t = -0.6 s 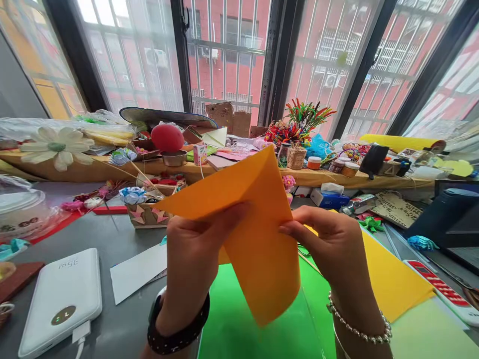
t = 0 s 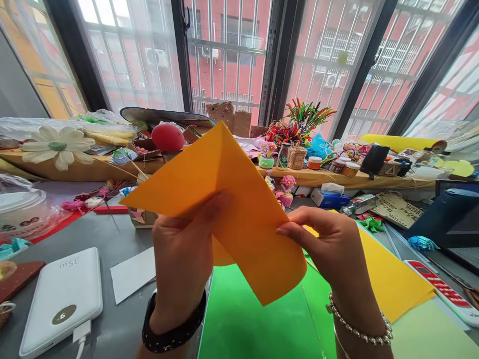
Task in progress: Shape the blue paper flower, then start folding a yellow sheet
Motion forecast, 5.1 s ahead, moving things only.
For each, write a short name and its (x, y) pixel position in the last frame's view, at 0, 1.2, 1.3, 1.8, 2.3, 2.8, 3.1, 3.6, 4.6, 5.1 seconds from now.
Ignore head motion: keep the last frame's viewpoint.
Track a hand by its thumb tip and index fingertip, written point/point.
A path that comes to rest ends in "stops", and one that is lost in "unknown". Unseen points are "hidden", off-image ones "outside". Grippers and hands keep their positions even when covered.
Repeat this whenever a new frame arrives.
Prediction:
folded yellow paper sheet: (228, 204) (176, 185) (161, 180) (139, 177) (189, 188) (239, 199) (225, 190) (257, 158) (247, 187) (219, 229)
left hand: (225, 192)/(217, 184) (182, 181)/(157, 155) (177, 179)/(154, 152) (149, 170)/(142, 133) (188, 177)/(177, 155) (235, 217)/(241, 205) (227, 201)/(227, 201) (223, 199)/(226, 191) (241, 212)/(243, 207) unknown
right hand: (276, 224)/(277, 234) (271, 226)/(272, 233) (274, 224)/(273, 231) (273, 223)/(275, 228) (276, 216)/(274, 224) (289, 198)/(286, 207) (268, 229)/(277, 184) (309, 194)/(289, 202) (279, 204)/(280, 206) (263, 225)/(263, 229)

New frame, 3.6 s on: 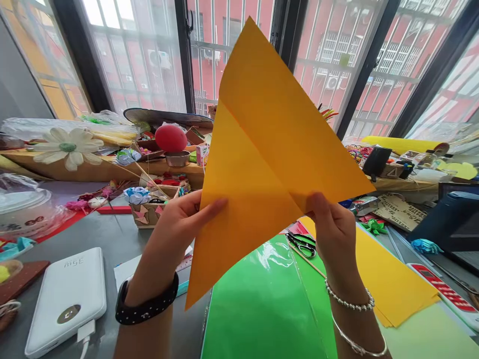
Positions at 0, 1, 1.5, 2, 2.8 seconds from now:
folded yellow paper sheet: (262, 160) (252, 188) (224, 230) (235, 228) (229, 229)
left hand: (229, 200)/(232, 193) (246, 213)/(248, 208) unknown
right hand: (313, 196)/(293, 204) (283, 206)/(284, 208) (268, 226)/(267, 230) (274, 220)/(274, 229) (271, 226)/(263, 234)

